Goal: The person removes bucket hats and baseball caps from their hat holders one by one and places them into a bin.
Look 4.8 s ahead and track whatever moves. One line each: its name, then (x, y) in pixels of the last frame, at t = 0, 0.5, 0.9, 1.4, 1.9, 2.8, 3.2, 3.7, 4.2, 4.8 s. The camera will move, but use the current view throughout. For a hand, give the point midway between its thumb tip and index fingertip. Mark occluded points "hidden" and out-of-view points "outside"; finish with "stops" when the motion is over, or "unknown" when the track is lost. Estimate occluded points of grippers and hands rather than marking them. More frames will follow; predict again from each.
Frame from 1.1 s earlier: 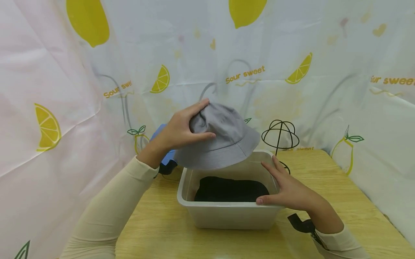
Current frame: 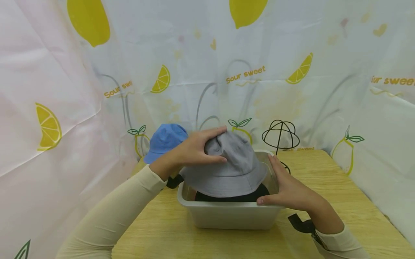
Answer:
grey bucket hat: (227, 165) (228, 172) (228, 172) (229, 178) (230, 182) (236, 186) (236, 187) (239, 188) (239, 188) (234, 186)
left hand: (223, 144) (226, 150) (226, 152) (229, 161) (230, 168) (238, 183) (239, 188) (240, 191) (239, 192) (241, 182)

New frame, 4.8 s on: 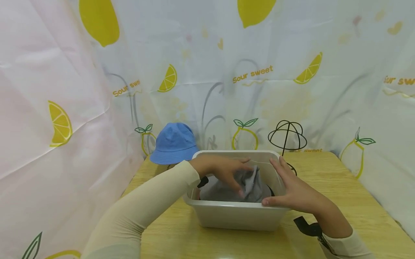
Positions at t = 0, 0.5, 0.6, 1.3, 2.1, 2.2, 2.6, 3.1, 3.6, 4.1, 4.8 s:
left hand: (246, 182) (237, 166) (234, 162) (216, 144) (196, 133) (194, 132) (187, 130) (182, 128) (182, 128) (183, 130) (180, 127)

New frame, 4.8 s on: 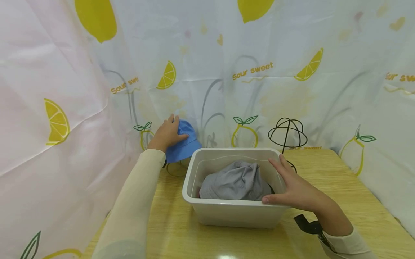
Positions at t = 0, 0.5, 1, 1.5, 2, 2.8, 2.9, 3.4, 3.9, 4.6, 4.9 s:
blue bucket hat: (179, 142) (180, 141) (180, 139) (180, 138) (180, 138) (182, 138) (181, 135) (176, 127) (177, 123) (181, 117) (189, 117)
left hand: (179, 125) (178, 123) (176, 120) (175, 124) (175, 122) (173, 120) (171, 118) (163, 107) (164, 101) (169, 91) (176, 91)

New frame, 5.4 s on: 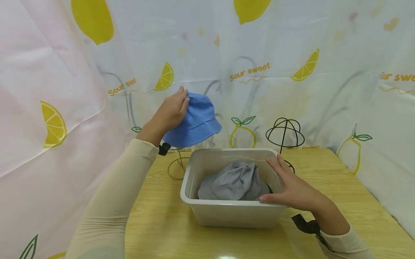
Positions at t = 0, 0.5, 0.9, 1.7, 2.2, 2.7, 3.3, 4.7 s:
blue bucket hat: (193, 121) (200, 119) (208, 124) (218, 138) (222, 148) (224, 156) hidden (235, 163)
left hand: (184, 94) (190, 90) (199, 94) (212, 109) (217, 116) (223, 123) unknown

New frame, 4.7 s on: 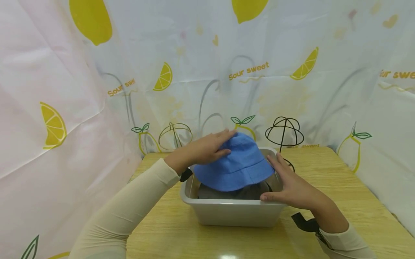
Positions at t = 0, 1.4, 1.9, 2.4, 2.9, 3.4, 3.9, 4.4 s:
blue bucket hat: (235, 163) (238, 174) (237, 176) (239, 180) (241, 183) stops
left hand: (231, 142) (240, 172) (242, 178) (243, 184) (244, 188) (245, 191) stops

